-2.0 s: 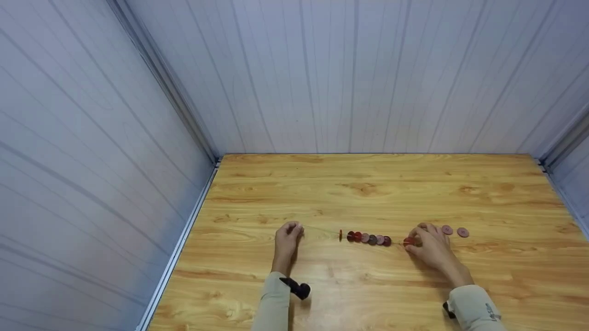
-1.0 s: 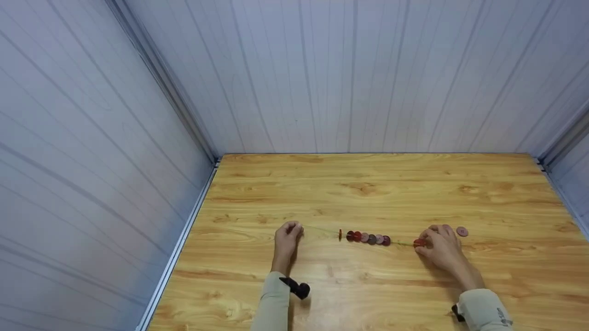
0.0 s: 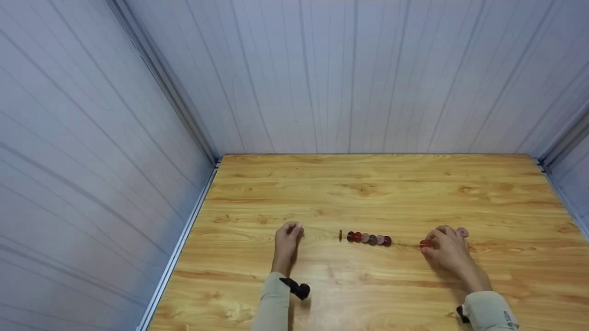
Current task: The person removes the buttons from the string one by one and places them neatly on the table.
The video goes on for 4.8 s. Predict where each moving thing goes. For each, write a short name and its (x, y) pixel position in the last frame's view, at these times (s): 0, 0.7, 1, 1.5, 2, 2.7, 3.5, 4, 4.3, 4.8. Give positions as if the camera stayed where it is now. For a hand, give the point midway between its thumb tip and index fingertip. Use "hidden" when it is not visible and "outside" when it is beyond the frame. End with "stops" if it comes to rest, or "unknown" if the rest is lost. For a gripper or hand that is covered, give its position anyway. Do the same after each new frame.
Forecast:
red button: (426, 244) (430, 244) (431, 243) (432, 244) (440, 245) (457, 246) (467, 246) stops
right hand: (421, 243) (425, 244) (426, 244) (428, 244) (434, 245) (451, 245) (462, 245) stops

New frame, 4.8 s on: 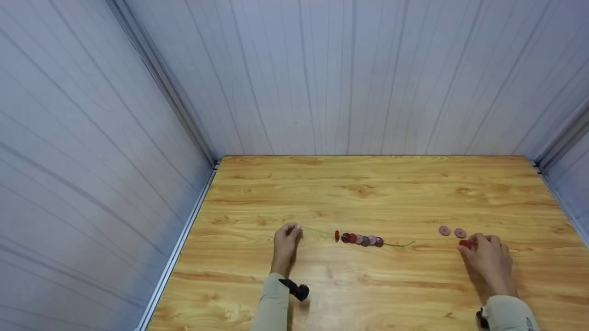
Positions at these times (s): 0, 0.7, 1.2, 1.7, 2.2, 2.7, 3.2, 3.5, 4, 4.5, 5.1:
right hand: (460, 242) (460, 240) (461, 240) (460, 227) (436, 223) (410, 226) (393, 231) (387, 233) (379, 237) stops

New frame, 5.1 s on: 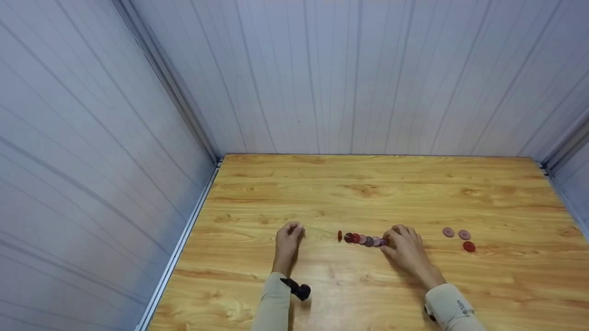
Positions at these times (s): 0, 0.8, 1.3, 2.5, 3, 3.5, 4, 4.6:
dark purple button: (385, 242) (390, 243) (394, 243) (405, 245) (411, 245) (419, 245) (424, 245) (430, 246)
right hand: (379, 242) (387, 243) (390, 243) (401, 244) (409, 244) (416, 243) (420, 243) (427, 245)

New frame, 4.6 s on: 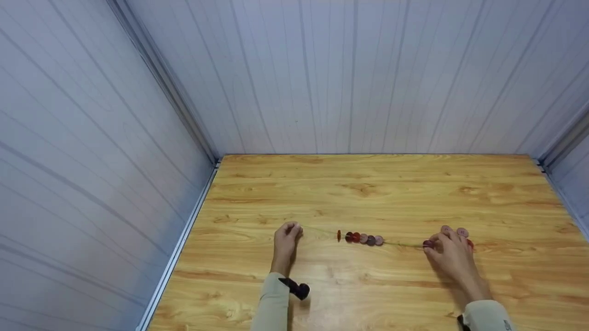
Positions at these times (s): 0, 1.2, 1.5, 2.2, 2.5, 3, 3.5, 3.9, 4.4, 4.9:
dark purple button: (428, 244) (450, 244) stops
right hand: (425, 243) (446, 239) (447, 237) (442, 235) (430, 231) (405, 231) (386, 233) (375, 235) (368, 239) (369, 240)

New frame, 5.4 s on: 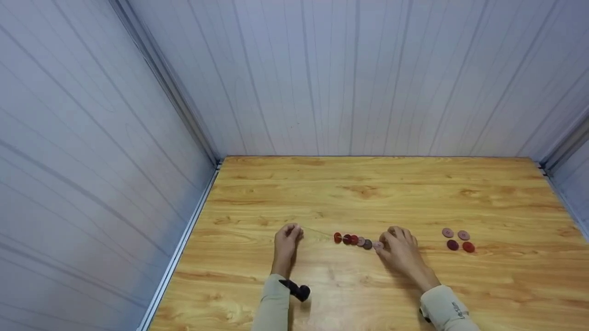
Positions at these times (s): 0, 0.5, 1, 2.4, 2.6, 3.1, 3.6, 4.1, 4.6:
pink button: (378, 246) (382, 246) (387, 246) (403, 247) (405, 247) (410, 246) (415, 248) (419, 249) (424, 249)
right hand: (376, 244) (378, 244) (384, 244) (401, 245) (402, 245) (407, 244) (412, 246) (416, 247) (422, 247)

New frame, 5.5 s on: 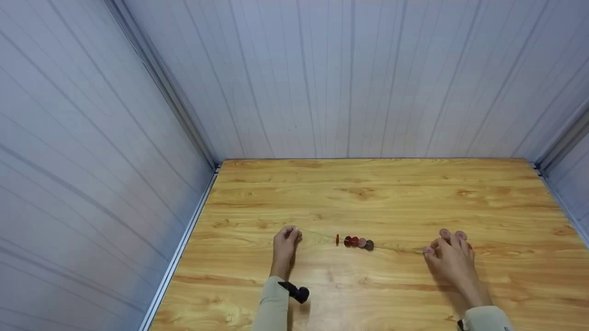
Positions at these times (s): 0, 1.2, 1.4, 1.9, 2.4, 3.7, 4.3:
pink button: (428, 250) (467, 259) (470, 263) (470, 262) (469, 259) hidden (469, 259)
right hand: (425, 249) (463, 255) (466, 257) (466, 256) (465, 254) (426, 230) (395, 228)

